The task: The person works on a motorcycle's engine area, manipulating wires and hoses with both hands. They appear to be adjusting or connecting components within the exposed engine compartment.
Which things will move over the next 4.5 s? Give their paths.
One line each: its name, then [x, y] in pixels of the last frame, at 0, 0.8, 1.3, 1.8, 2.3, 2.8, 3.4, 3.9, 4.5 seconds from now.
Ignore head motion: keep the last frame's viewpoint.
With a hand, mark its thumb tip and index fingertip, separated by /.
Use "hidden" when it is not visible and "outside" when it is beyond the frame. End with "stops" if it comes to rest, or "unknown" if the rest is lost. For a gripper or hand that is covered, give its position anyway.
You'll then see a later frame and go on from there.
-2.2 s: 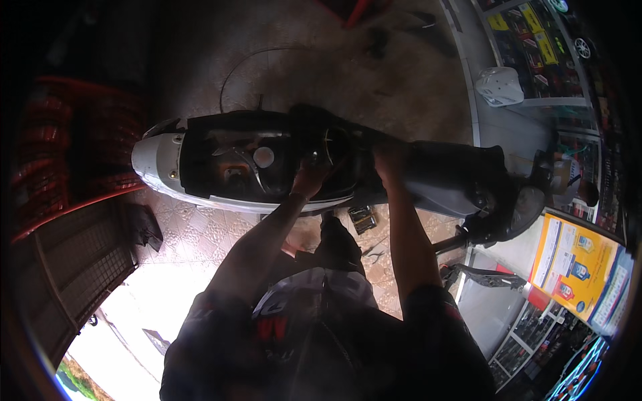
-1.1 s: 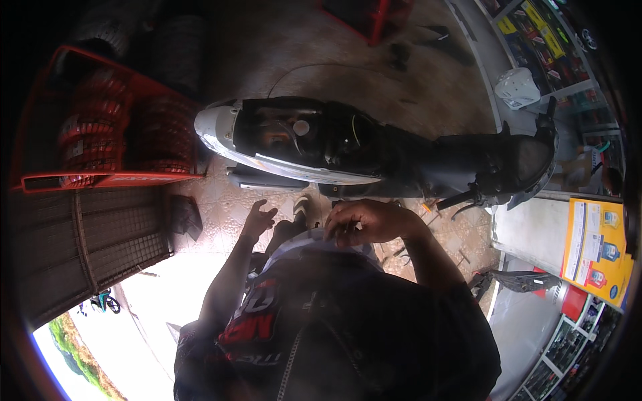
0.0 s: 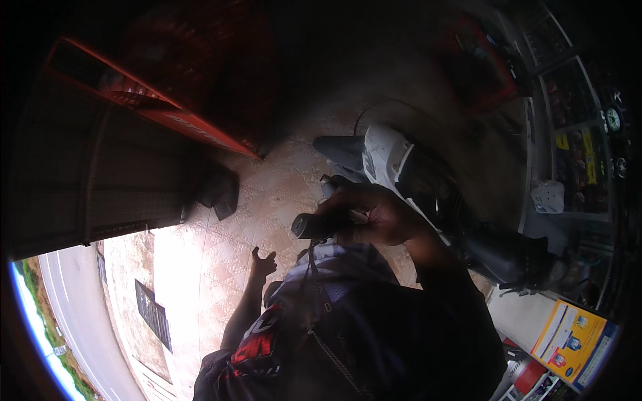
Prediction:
dark vape pen: [313, 226] [250, 134] [269, 110] [323, 27] [375, 11] [410, 6] [461, 67] [489, 150] [489, 150]
left hand: [271, 256]/[261, 248] [223, 184]/[224, 181] [236, 155]/[228, 148] [248, 115]/[246, 111] [333, 45]/[333, 41] [377, 47]/[381, 47] [426, 56]/[431, 56] [481, 108]/[485, 114] [493, 125]/[493, 132]
right hand: [334, 242]/[316, 213] [243, 33]/[242, 15] outside outside outside outside [517, 71]/[520, 77] [504, 156]/[500, 164] [477, 142]/[470, 145]

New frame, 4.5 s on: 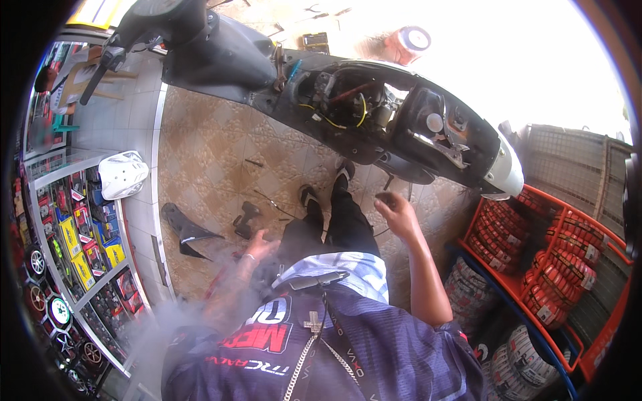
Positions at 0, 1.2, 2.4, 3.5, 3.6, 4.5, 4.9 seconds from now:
left hand: [279, 242]/[267, 231] [272, 217]/[252, 201] [274, 220]/[258, 201] [277, 212]/[260, 197] [277, 213]/[260, 198] [315, 141]/[303, 122] [334, 137]/[328, 122]
right hand: [378, 203]/[380, 197] [337, 108]/[336, 111] [339, 111]/[339, 115] [338, 116]/[340, 120] [337, 116]/[340, 122] [339, 116]/[341, 115] [339, 115]/[344, 115]

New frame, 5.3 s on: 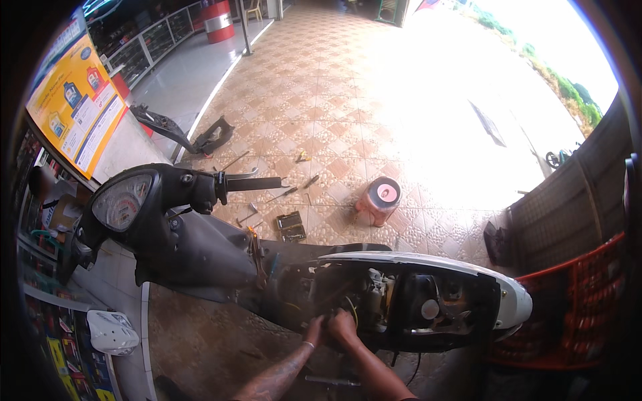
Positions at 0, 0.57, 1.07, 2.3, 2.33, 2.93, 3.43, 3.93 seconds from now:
left hand: [327, 325]/[328, 317] [322, 315]/[330, 314] [337, 315]/[334, 313] [335, 319]/[332, 318] [334, 319]/[332, 318] [330, 315]/[328, 315] stops
right hand: [331, 314]/[335, 315] [326, 318]/[328, 315] [369, 299]/[370, 299] [356, 314]/[361, 315] [356, 313]/[361, 315] [358, 311]/[361, 312] [352, 314]/[359, 315] [359, 287]/[365, 292]

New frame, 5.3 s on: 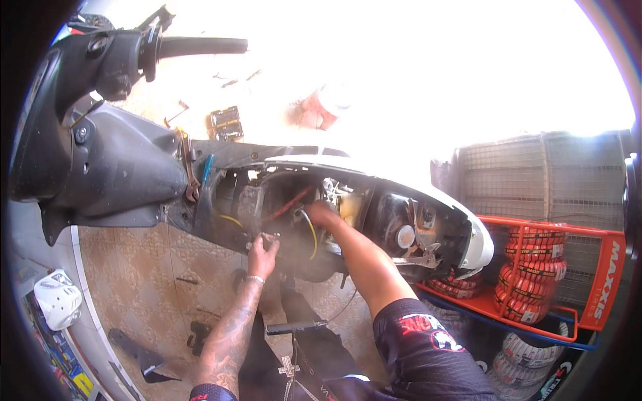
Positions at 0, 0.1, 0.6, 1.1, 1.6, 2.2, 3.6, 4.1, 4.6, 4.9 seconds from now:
black hose with metal fitting: [269, 240] [267, 240] [266, 242] [268, 240] [268, 240] [269, 240] [298, 250] stops
left hand: [277, 243]/[271, 242] [276, 244]/[271, 243] [276, 245]/[271, 244] [276, 246]/[271, 245] [278, 244]/[273, 240] [278, 242]/[276, 242] [297, 274]/[300, 258] [303, 269]/[301, 258] stops
right hand: [307, 212]/[309, 212] [308, 211]/[308, 212] [307, 213]/[308, 212] [307, 213]/[307, 213] [317, 194]/[320, 196] [338, 229]/[332, 222] [343, 219]/[346, 204] [336, 218]/[344, 204] [326, 215]/[333, 205] [329, 217]/[343, 202]

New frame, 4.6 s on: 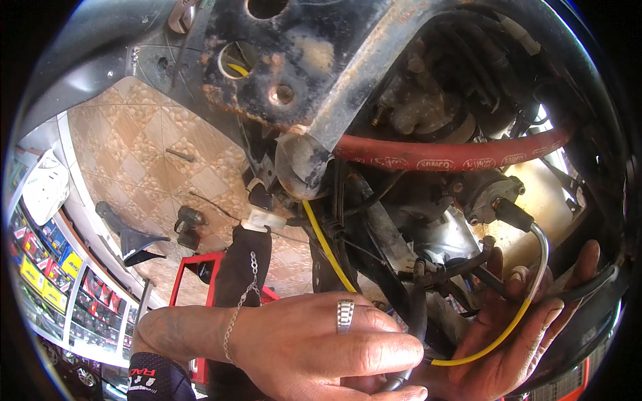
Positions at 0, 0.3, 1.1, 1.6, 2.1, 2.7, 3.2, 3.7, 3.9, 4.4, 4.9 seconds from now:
black hose with metal fitting: [417, 321] [420, 317] [421, 314] [421, 313] [424, 312] [424, 312] [412, 318] [387, 259] [387, 236] [377, 218] [347, 195]
thin black rubber hose: [552, 299] [556, 298] [554, 301] [557, 303] [556, 304] [557, 305] [527, 283] [544, 238] [550, 246] [520, 294] [525, 264]
left hand: [391, 372]/[413, 391] [393, 393]/[401, 389] [406, 390]/[427, 389] [413, 385]/[431, 384] [410, 382]/[429, 385] [405, 388]/[430, 393] [403, 367]/[421, 362] [393, 277]/[407, 257] [391, 252]/[404, 230] [387, 229]/[392, 193] [377, 204]/[380, 168]
right hand: [561, 297]/[574, 249] [561, 304]/[580, 245] [562, 307]/[572, 252] [560, 312]/[567, 249] [557, 305]/[558, 254] [558, 307]/[570, 244] [557, 304]/[557, 232] [531, 254]/[524, 194] [530, 257]/[535, 206] [503, 296]/[543, 279] [496, 276]/[526, 255]

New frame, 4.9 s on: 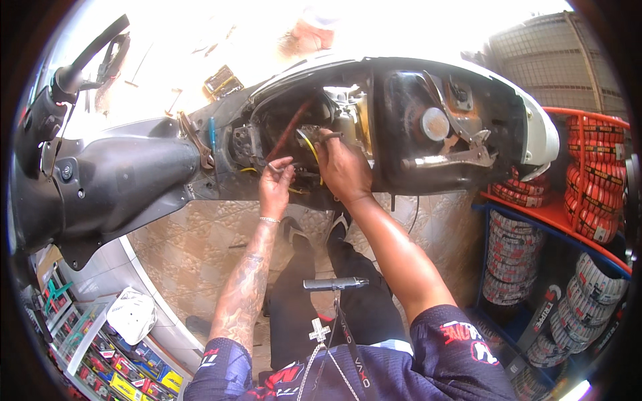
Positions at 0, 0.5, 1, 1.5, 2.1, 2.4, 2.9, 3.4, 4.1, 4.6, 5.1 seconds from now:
black hose with metal fitting: [284, 171] [268, 170] [263, 166] [263, 165] [255, 158] [257, 154] [264, 156] [268, 158] [285, 166] [295, 183] [307, 185]
thin black rubber hose: [330, 136] [322, 133] [323, 120] [318, 116] hidden hidden hidden [337, 141] [339, 144] [353, 151] [357, 156]
left hand: [291, 167]/[289, 160] [283, 166]/[279, 159] [281, 160]/[277, 155] [280, 158]/[277, 151] [274, 154]/[269, 143] [275, 148]/[271, 138] [287, 152]/[283, 143] [279, 154]/[279, 145] [272, 164]/[277, 155] [287, 183]/[292, 169] [304, 202]/[311, 193]
right hand: [321, 148]/[324, 135] [321, 148]/[320, 143] [316, 147]/[320, 132] [309, 153]/[314, 144] [290, 141]/[291, 134] [295, 147]/[294, 133] [316, 138]/[316, 129] [327, 168]/[337, 161] [328, 167]/[337, 158] [332, 160]/[338, 154] [338, 158]/[340, 147]

